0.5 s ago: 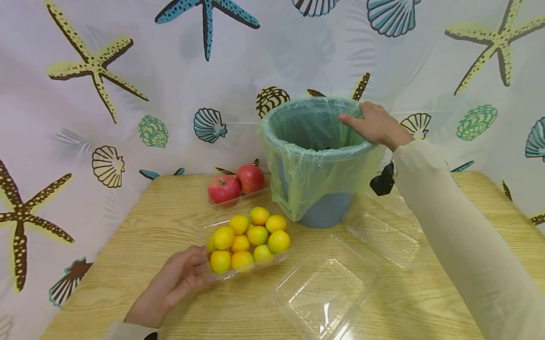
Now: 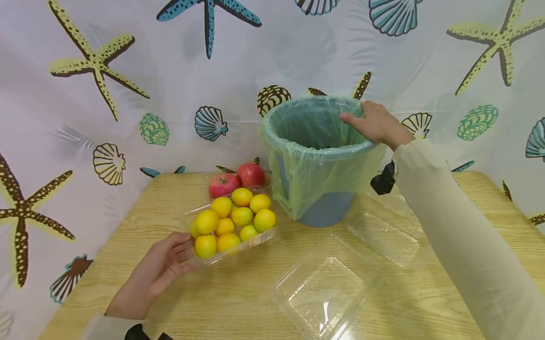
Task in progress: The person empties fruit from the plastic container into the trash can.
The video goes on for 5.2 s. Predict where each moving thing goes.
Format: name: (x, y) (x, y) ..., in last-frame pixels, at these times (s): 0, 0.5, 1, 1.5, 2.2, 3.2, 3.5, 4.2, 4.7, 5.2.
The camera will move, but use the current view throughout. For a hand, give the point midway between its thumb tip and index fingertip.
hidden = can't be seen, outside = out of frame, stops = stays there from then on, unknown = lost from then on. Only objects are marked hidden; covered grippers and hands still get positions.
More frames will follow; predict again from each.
wide clear plastic tray: (232, 231) (207, 199) (202, 171) (218, 144) (247, 119) (291, 109) (294, 107) stops
pile of small yellow citrus fruits: (232, 223) (207, 190) (202, 163) (218, 134) (249, 109) (293, 106) (295, 107) (299, 115) (320, 132) (336, 145)
left hand: (184, 228) (159, 201) (158, 172) (173, 144) (204, 116) (251, 105) (253, 102) (258, 100) (268, 97) (268, 97)

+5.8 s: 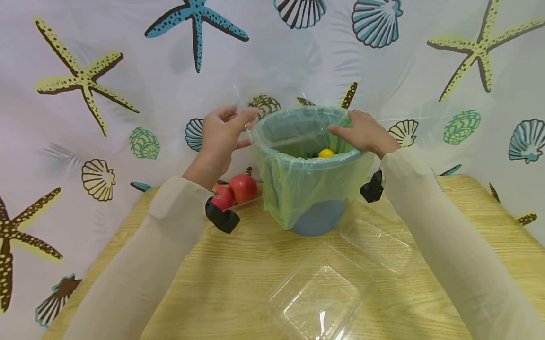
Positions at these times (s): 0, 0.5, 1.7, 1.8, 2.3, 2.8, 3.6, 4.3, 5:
wide clear plastic tray: (278, 123) (266, 131) (210, 161) (207, 166) (220, 203) (245, 234) (251, 266) (260, 269) (261, 269)
left hand: (236, 115) (221, 125) (171, 170) (169, 175) (180, 213) (207, 237) (214, 258) (223, 259) (202, 235)

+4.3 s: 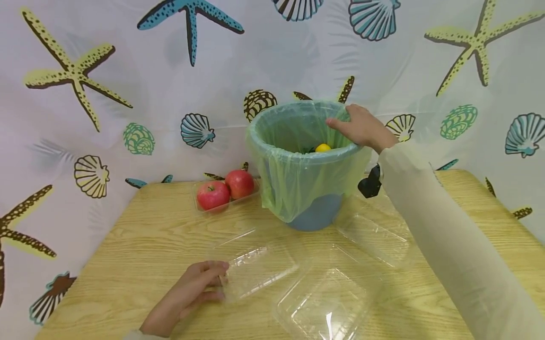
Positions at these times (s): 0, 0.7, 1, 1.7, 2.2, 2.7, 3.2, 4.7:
pinkish red apple: (213, 195) (213, 195) (213, 195) (213, 195) (213, 195) (216, 197) (218, 202) (217, 209)
left hand: (219, 256) (198, 232) (190, 218) (181, 196) (185, 195) (192, 199) (201, 209) (200, 206)

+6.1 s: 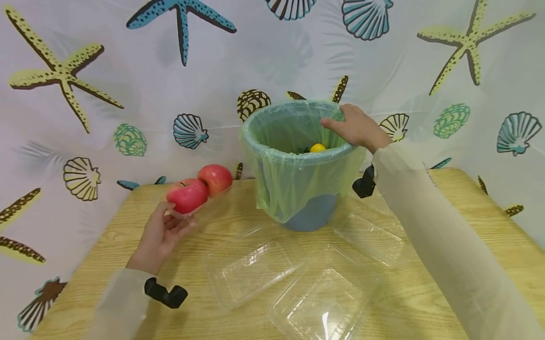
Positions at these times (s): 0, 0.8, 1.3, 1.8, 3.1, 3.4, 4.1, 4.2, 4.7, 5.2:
narrow clear plastic tray: (200, 196) (182, 166) (179, 144) (206, 120) (265, 123) (269, 122) (275, 115) stops
pinkish red apple: (187, 196) (165, 165) (161, 142) (185, 118) (242, 112) (248, 111) (269, 117) (270, 117) (274, 122) (273, 123)
orange-red apple: (215, 180) (198, 148) (196, 126) (223, 102) (280, 114) (285, 114) (297, 118) (298, 117) (301, 124) (299, 122)
left hand: (173, 197) (154, 170) (149, 150) (169, 126) (219, 113) (225, 114) (234, 112) (234, 112) (242, 112) (243, 111)

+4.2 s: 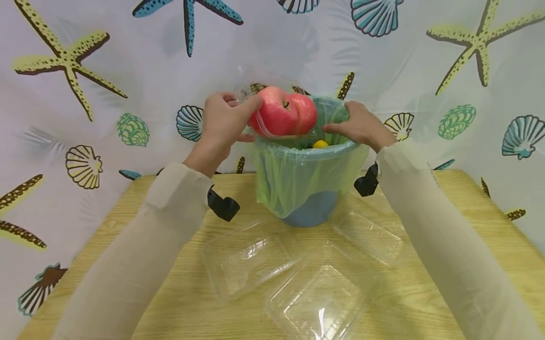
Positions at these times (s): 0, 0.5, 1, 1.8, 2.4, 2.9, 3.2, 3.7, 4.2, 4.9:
narrow clear plastic tray: (278, 109) (280, 108) (278, 107) (281, 105) (284, 107) (286, 109) (284, 109) (274, 107) (268, 107) (246, 121)
pinkish red apple: (274, 111) (278, 117) (277, 118) (281, 118) (284, 119) (313, 139) (284, 145) stops
orange-red apple: (302, 113) (305, 120) (303, 118) (306, 115) (309, 116) (304, 130) (301, 138) stops
left hand: (238, 105) (246, 106) (248, 105) (256, 105) (261, 104) (267, 103) (265, 104) (247, 104) (231, 106) (206, 113)

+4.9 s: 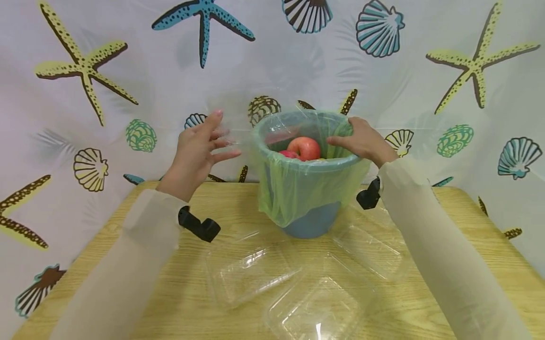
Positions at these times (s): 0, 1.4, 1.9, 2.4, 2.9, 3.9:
narrow clear plastic tray: (254, 130) (205, 160) (207, 184) (222, 208) (226, 215) hidden
left hand: (216, 121) (168, 165) (176, 190) (185, 204) (188, 214) unknown

